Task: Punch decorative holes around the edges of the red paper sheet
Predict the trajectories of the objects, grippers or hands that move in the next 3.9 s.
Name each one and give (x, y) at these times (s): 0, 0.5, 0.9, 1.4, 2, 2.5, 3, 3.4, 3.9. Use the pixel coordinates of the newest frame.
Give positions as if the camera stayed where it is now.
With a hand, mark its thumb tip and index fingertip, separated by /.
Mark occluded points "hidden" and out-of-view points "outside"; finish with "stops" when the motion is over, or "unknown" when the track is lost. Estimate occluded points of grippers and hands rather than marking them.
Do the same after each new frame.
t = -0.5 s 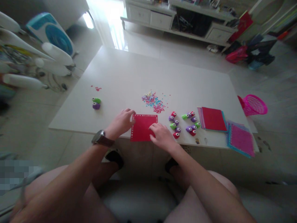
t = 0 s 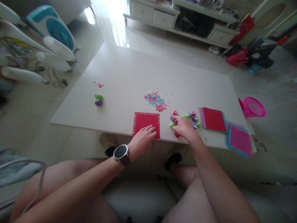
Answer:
red craft punch: (176, 134) (177, 134) (173, 137) (161, 126) stops
left hand: (151, 140)/(156, 136) (149, 136)/(153, 135) (150, 136)/(153, 136) (152, 135)/(154, 134) stops
right hand: (176, 126)/(172, 122) (178, 134)/(180, 133) (174, 135)/(174, 135) (162, 126)/(163, 126) (162, 126)/(162, 126) (162, 126)/(162, 127) (162, 127)/(163, 127) (161, 127)/(161, 127) (160, 125)/(160, 126)

